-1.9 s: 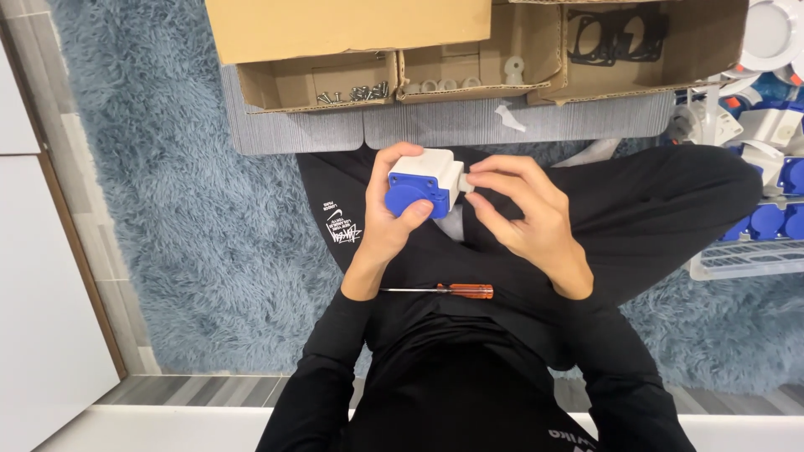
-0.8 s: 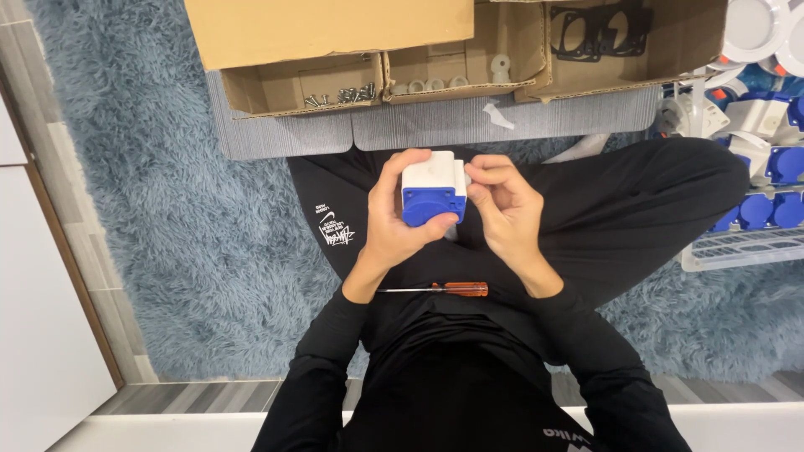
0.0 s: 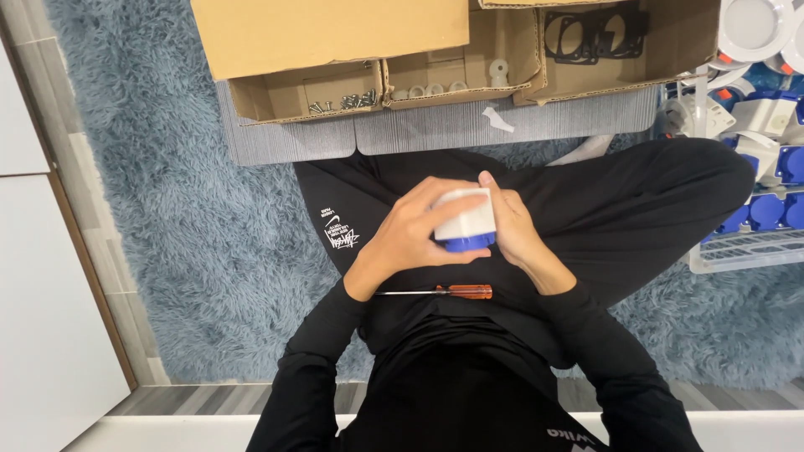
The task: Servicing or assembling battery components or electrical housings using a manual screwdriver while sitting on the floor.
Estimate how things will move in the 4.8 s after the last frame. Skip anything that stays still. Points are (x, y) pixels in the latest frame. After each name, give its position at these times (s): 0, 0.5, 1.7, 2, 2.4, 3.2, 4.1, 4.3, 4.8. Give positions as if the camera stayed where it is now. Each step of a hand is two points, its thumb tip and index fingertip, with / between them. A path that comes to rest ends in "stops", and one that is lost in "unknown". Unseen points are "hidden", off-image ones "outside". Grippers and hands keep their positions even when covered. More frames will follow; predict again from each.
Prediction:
blue and white socket housing: (465, 221) (418, 157) (421, 136) (426, 138) (431, 138) (416, 136) stops
orange-handled screwdriver: (454, 291) (444, 292) (481, 246) (520, 124) (435, 92) (520, 102) (596, 191) (600, 197) (545, 196)
small metal screw: hidden hidden hidden hidden hidden (375, 103) (391, 202) (397, 203) (422, 212)
left hand: (486, 248)/(480, 194) (457, 180)/(408, 125) (449, 159)/(394, 119) (446, 162)/(401, 121) (444, 160)/(410, 130) (420, 192)/(378, 153) (403, 209)/(394, 196) (405, 207)/(398, 195) (437, 212)/(426, 186)
right hand: (489, 172)/(481, 216) (434, 271)/(451, 272) (560, 253)/(555, 232) (634, 159)/(614, 112) (513, 121)/(528, 80) (634, 122)/(597, 93) (749, 203)/(704, 157) (749, 213)/(706, 160) (610, 180)/(650, 120)

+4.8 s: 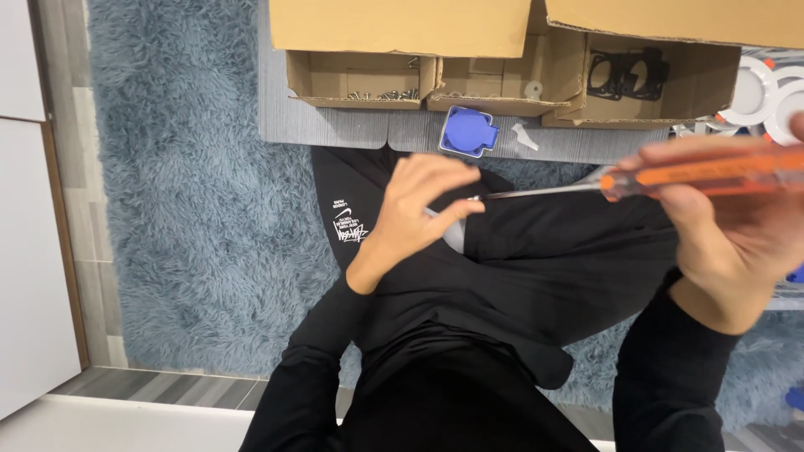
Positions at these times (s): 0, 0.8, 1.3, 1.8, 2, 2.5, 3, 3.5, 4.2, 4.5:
orange-handled screwdriver: (634, 182) (601, 107) (589, 117) (580, 132) (579, 125) (583, 136) (577, 130) (577, 136) (571, 130) (569, 139)
small metal screw: (475, 198) (498, 147) stops
left hand: (479, 204)/(474, 177) (493, 155)/(478, 122) stops
right hand: (668, 187)/(720, 134) (594, 125)/(715, 22) (550, 106)/(643, 40) (583, 162)/(624, 56) (553, 144)/(624, 62) (502, 146)/(619, 82) (563, 149)/(615, 69) (499, 146)/(610, 78) (535, 125)/(595, 62) (505, 163)/(589, 68)

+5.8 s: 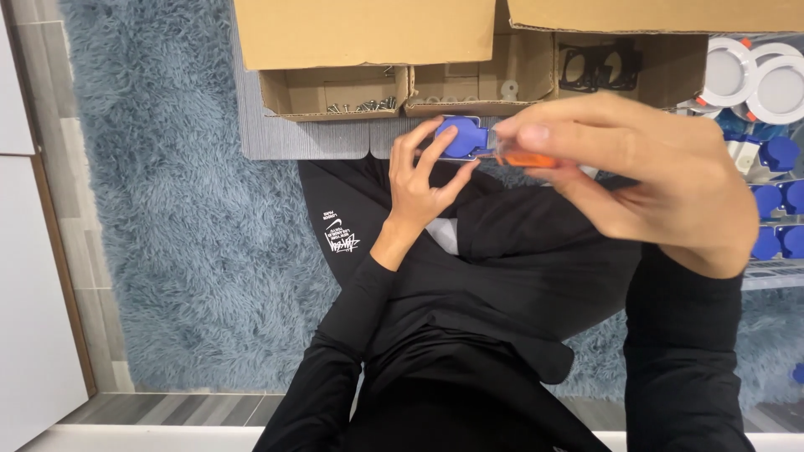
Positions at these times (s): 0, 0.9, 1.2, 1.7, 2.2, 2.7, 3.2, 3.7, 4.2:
orange-handled screwdriver: (518, 152) (516, 154) (510, 149) (568, 153) (480, 88) (428, 76) (425, 81) (418, 77) (524, 71)
left hand: (471, 158)/(454, 129) (471, 158)/(453, 129) (470, 160)/(454, 130) (466, 164)/(453, 131) (477, 158)/(454, 127) (472, 184)/(440, 147) (464, 218)/(464, 195) (464, 219)/(464, 197) (465, 222)/(468, 201)
right hand: (536, 178)/(525, 137) (529, 179)/(508, 133) (490, 154)/(504, 103) (554, 144)/(656, 76) (506, 86)/(570, 56) (438, 99)/(469, 61) (440, 99)/(483, 61) (434, 95)/(472, 46) (566, 74)/(633, 20)

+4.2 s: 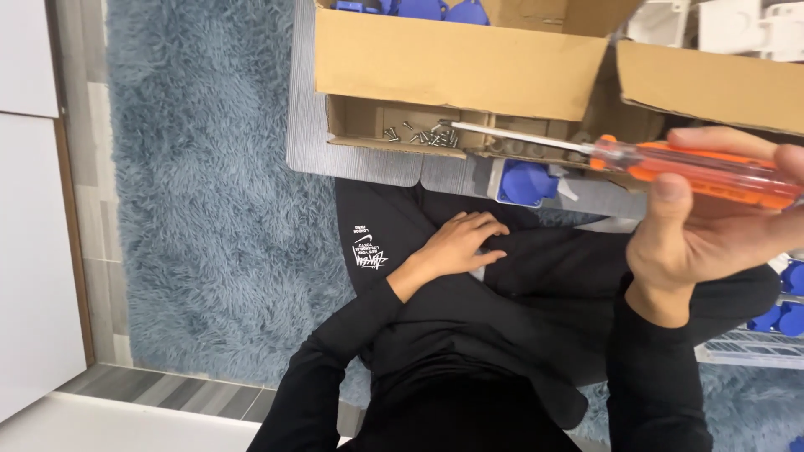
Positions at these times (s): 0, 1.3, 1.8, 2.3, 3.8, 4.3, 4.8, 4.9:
orange-handled screwdriver: (631, 158) (689, 283) (689, 289) (700, 292) (666, 152) (673, 157) (704, 175) (711, 190)
small metal screw: (447, 123) (501, 249) (512, 267) (562, 285) (602, 215) (606, 214) (625, 229) (633, 234)
left hand: (498, 255)/(504, 233) (489, 251)/(490, 239) (495, 267)/(496, 259) (524, 254)/(526, 235) (541, 210)/(527, 183) stops
right hand: (674, 168)/(788, 152) (738, 286)/outside (730, 301)/outside (713, 295)/outside (598, 148)/(696, 125) (633, 161)/(728, 114) (668, 185)/(722, 161) (703, 204)/(709, 161)

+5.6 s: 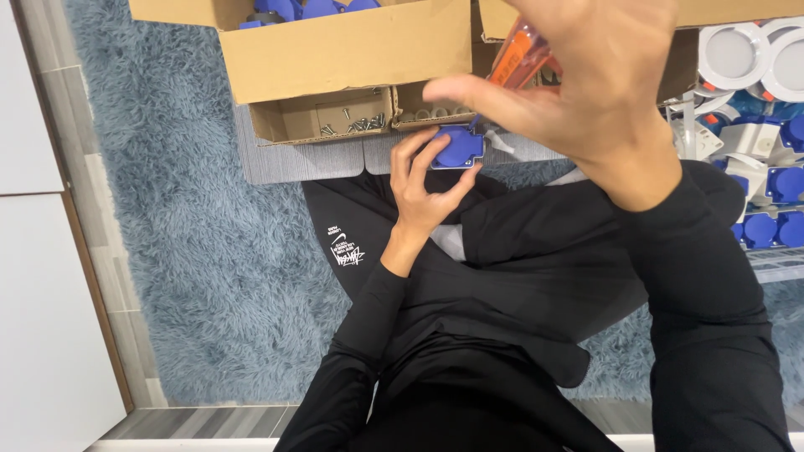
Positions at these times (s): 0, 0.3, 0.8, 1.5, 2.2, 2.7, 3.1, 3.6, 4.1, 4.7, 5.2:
orange-handled screwdriver: (514, 65) (509, 69) (504, 64) (508, 68) (510, 81) (497, 85) (492, 83) (483, 87) (475, 94) (510, 104) (387, 93)
left hand: (474, 164)/(445, 137) (473, 163)/(445, 137) (473, 164)/(445, 137) (474, 163)/(445, 136) (474, 165)/(445, 139) (474, 165)/(445, 139) (474, 166)/(446, 140) (474, 166)/(446, 139) (469, 165)/(443, 138) (474, 159)/(442, 139) (470, 202)/(453, 188)
right hand: (429, 71)/outside (518, 100)/(493, 18) (442, 61)/outside (491, 101)/(491, 2) (517, 105)/(479, 9) (454, 82)/(474, 13) (477, 110)/(463, 25) (467, 111)/(453, 38) (463, 73)/(475, 17) (519, 107)/(607, 45) (409, 102)/(426, 64)

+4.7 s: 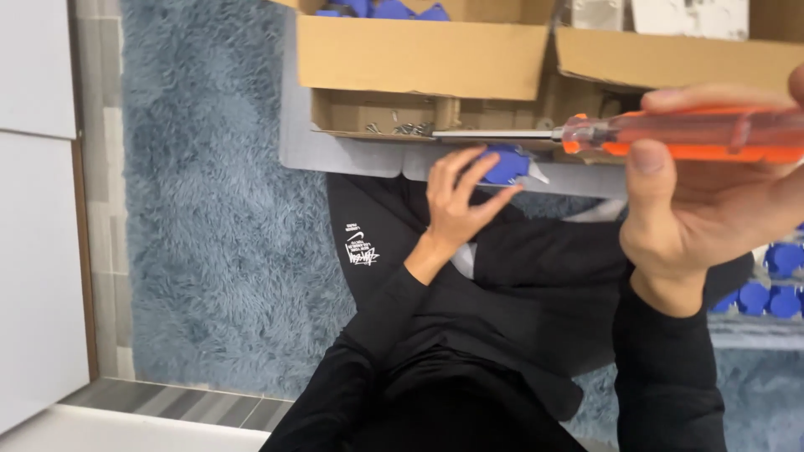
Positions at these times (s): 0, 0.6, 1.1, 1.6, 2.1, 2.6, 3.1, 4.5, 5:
orange-handled screwdriver: (609, 136) (462, 103) (526, 118) (648, 241) (619, 249) (619, 245) (607, 241) (677, 187) (622, 176)
small metal screw: hidden hidden (389, 96) (463, 226) (484, 243) (477, 236) (468, 236) (546, 187) (537, 186)
left hand: (515, 180)/(492, 155) (506, 221)/(495, 205) (503, 242)/(506, 226) (451, 219)/(479, 212) (472, 246)/(482, 241) (467, 236)/(478, 225) (459, 236)/(472, 228) (520, 189)/(500, 156) (518, 192)/(504, 156)
right hand: (607, 139)/(743, 98) (479, 115)/(516, 82) (567, 129)/(615, 91) (697, 245)/(760, 225) (645, 255)/(699, 232) (647, 249)/(695, 229) (634, 243)/(683, 219) (692, 196)/outside (600, 190)/(709, 116)

